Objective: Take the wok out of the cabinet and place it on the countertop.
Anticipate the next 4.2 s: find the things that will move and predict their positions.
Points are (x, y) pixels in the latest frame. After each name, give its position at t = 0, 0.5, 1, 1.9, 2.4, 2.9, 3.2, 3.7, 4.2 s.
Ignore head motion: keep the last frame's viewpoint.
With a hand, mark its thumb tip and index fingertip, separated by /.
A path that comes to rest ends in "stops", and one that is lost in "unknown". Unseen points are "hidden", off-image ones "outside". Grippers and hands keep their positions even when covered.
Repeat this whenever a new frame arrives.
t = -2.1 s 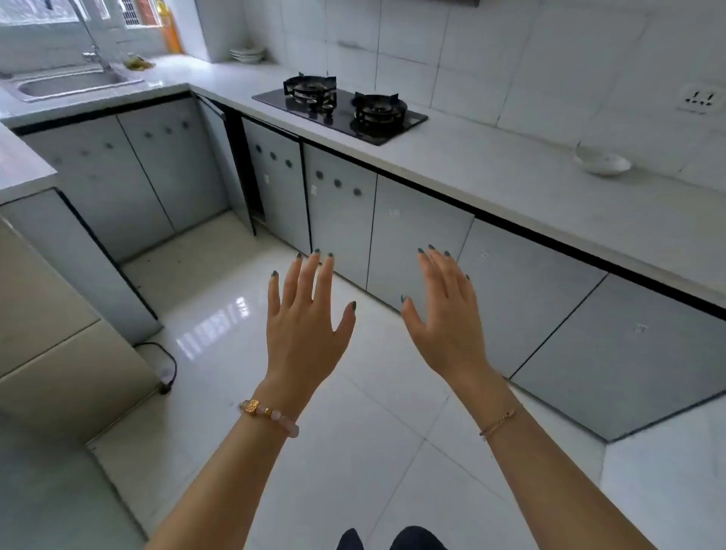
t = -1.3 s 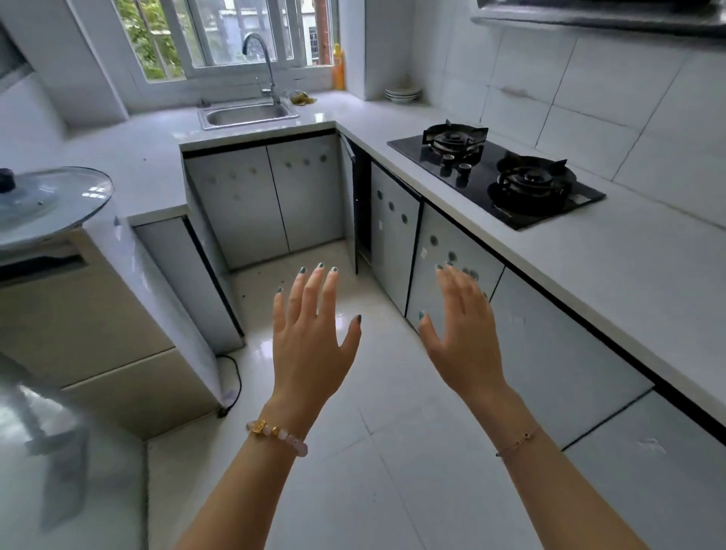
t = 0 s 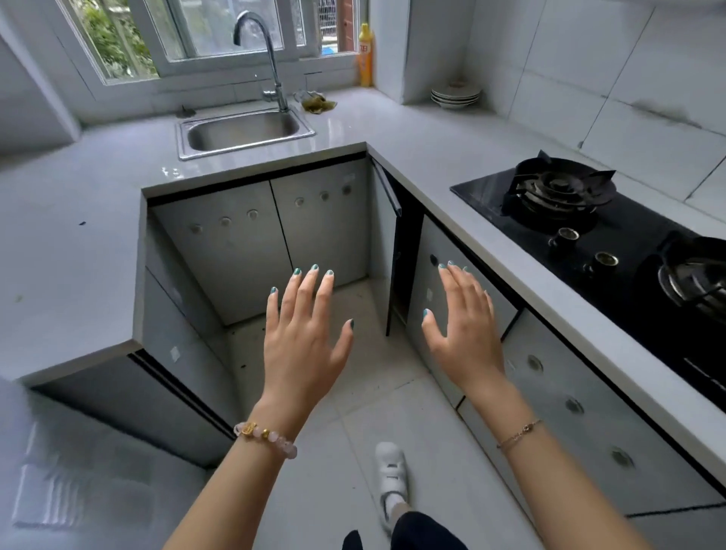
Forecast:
grey cabinet door with black frame: (382, 244) (382, 244) (382, 244) (386, 231) (381, 227) (368, 233) (359, 231) (336, 226) (325, 206)
left hand: (345, 319)/(326, 277) (380, 223)/(365, 202) (388, 210)/(379, 196) (396, 219)/(406, 204) (386, 215)/(396, 202) (338, 228)/(348, 217) (330, 215)/(344, 201) (292, 204)/(300, 188) (317, 192)/(317, 178)
right hand: (429, 309)/(442, 269) (432, 221)/(441, 199) (421, 207)/(430, 190) (411, 197)/(430, 186) (399, 197)/(417, 184) (391, 200)/(407, 178) (382, 195)/(399, 170) (362, 183)/(380, 168) (364, 187)/(381, 168)

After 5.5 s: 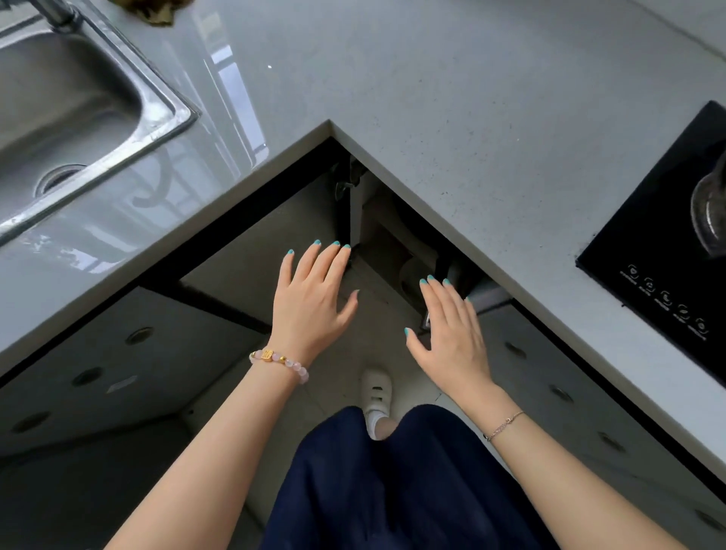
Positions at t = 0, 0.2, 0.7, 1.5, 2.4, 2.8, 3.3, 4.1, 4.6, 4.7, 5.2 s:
black wok with long handle: (425, 232) (425, 232) (425, 232) (441, 215) (437, 224) (438, 234) (430, 242) (383, 295) (373, 303) (373, 306) (399, 361)
left hand: (353, 288)/(339, 253) (360, 289)/(350, 255) (358, 315)/(360, 286) (363, 341)/(360, 323) (423, 298)/(421, 303) (437, 299)/(429, 300) (420, 314)/(410, 314) (389, 378)/(379, 378) (383, 396)/(368, 400) (384, 399)/(369, 403) (432, 454)/(420, 471)
right hand: (410, 327)/(425, 283) (407, 321)/(425, 279) (408, 346)/(432, 316) (411, 311)/(418, 313) (402, 337)/(410, 336) (395, 348)/(403, 349) (379, 349)/(386, 351) (341, 437)/(348, 439) (317, 476)/(325, 481) (319, 481)/(327, 487) outside

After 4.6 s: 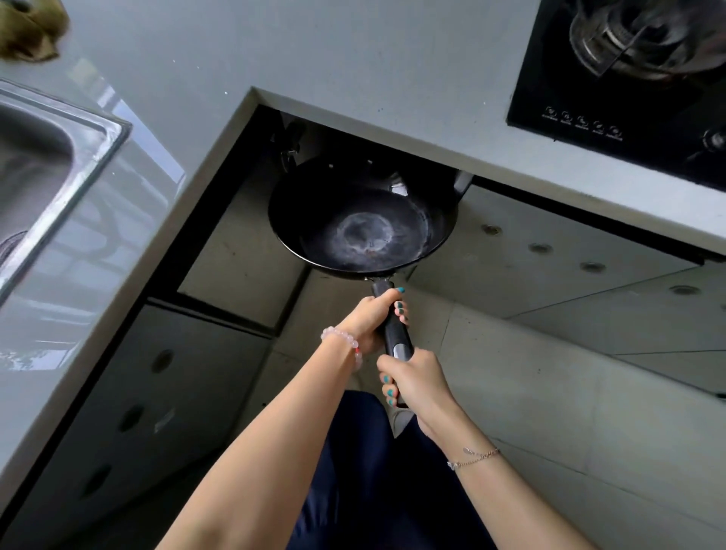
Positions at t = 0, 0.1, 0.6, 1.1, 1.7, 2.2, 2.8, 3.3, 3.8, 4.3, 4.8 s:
black wok with long handle: (363, 218) (365, 220) (432, 254) (470, 318) (450, 345) (347, 262) (183, 29) outside outside outside outside
left hand: (404, 296)/(394, 300) (407, 297)/(396, 301) (462, 314)/(460, 325) (501, 349)/(505, 362) (506, 371)/(513, 387) (470, 325)/(476, 349) (351, 163)/(346, 167) (241, 63)/(228, 58) (216, 9)/(200, 2) outside outside
right hand: (382, 368)/(390, 365) (385, 370)/(394, 367) (484, 404)/(495, 402) (557, 460)/(575, 458) (571, 512)/(589, 509) (532, 473)/(549, 469) (393, 272)/(402, 262) (260, 137)/(259, 132) (235, 66)/(236, 63) (225, 39)/(225, 38) (221, 23)/(218, 12)

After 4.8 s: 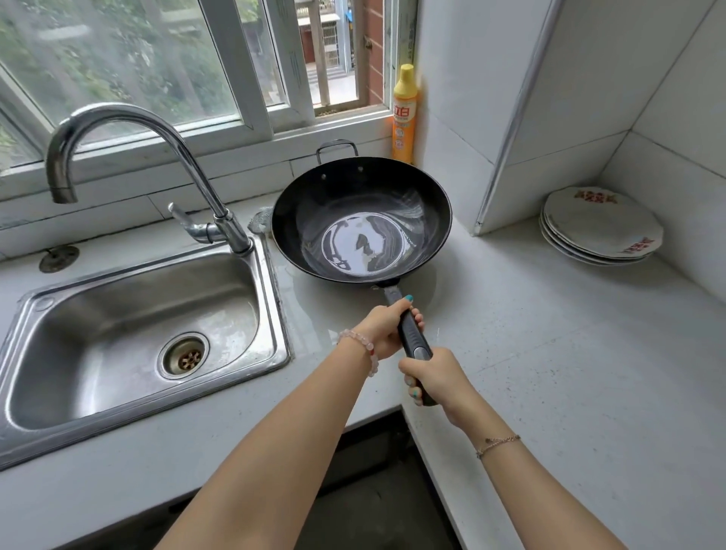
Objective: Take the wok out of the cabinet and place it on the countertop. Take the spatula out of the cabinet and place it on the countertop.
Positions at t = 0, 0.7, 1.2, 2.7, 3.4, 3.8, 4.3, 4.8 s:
left hand: (415, 304)/(413, 310) (388, 324)/(396, 325) (341, 359)/(339, 322) outside outside outside outside outside
right hand: (403, 369)/(406, 363) (406, 358)/(415, 358) (443, 383)/(472, 348) outside outside outside outside outside

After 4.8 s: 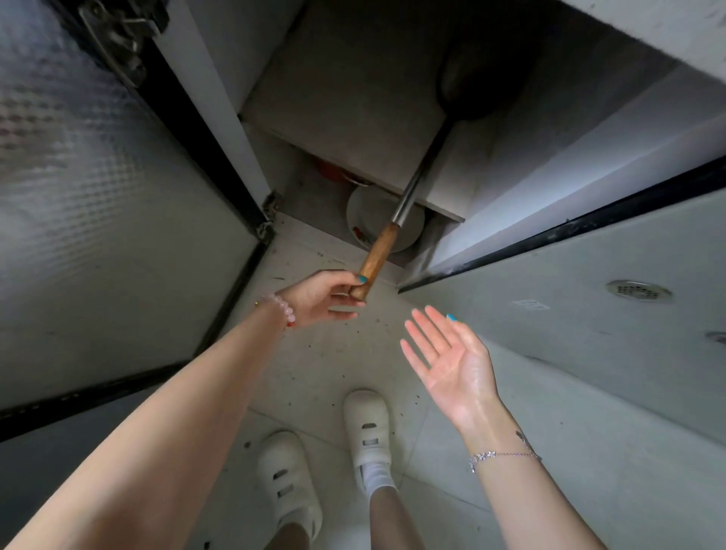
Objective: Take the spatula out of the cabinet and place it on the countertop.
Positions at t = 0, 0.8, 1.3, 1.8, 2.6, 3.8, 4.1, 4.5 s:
grey cabinet door with black frame: (102, 227) (102, 227) (102, 227) (102, 227) (136, 236) (270, 219) (289, 186) (289, 186)
metal spatula with wooden handle: (422, 172) (387, 189) hidden hidden hidden hidden hidden hidden
left hand: (361, 280)/(366, 287) (368, 296)/(361, 299) (337, 514)/(330, 513) outside outside unknown
right hand: (440, 318)/(420, 308) (437, 289)/(416, 283) (317, 326)/(333, 367) outside unknown

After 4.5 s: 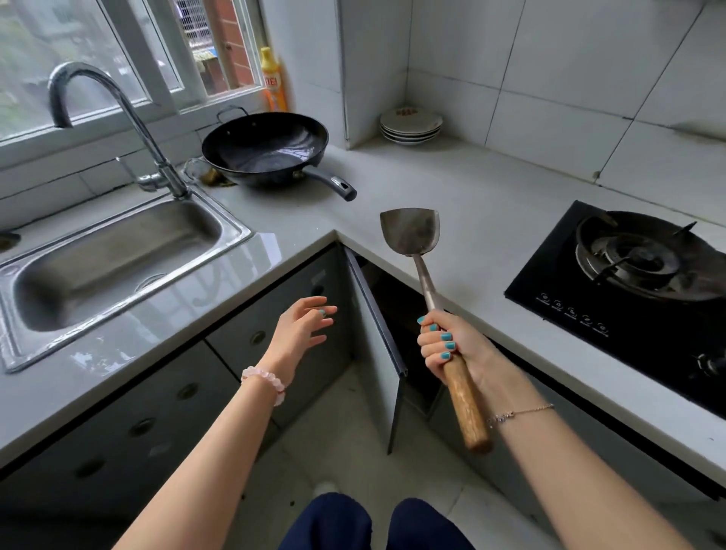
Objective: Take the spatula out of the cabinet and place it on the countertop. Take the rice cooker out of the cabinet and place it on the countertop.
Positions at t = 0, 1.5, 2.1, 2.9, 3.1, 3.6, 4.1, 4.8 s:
metal spatula with wooden handle: (433, 303) (402, 163) (400, 171) (353, 173) (353, 173) hidden hidden hidden
left hand: (318, 312)/(327, 300) (292, 161)/(301, 156) (262, 170)/(254, 164) (160, 285)/(123, 273) (126, 350)/(71, 344) outside outside outside
right hand: (416, 319)/(440, 333) (394, 180)/(391, 184) (385, 193)/(396, 201) (275, 172)/(278, 165) (218, 217)/(214, 203) (102, 381)/(67, 354) outside outside

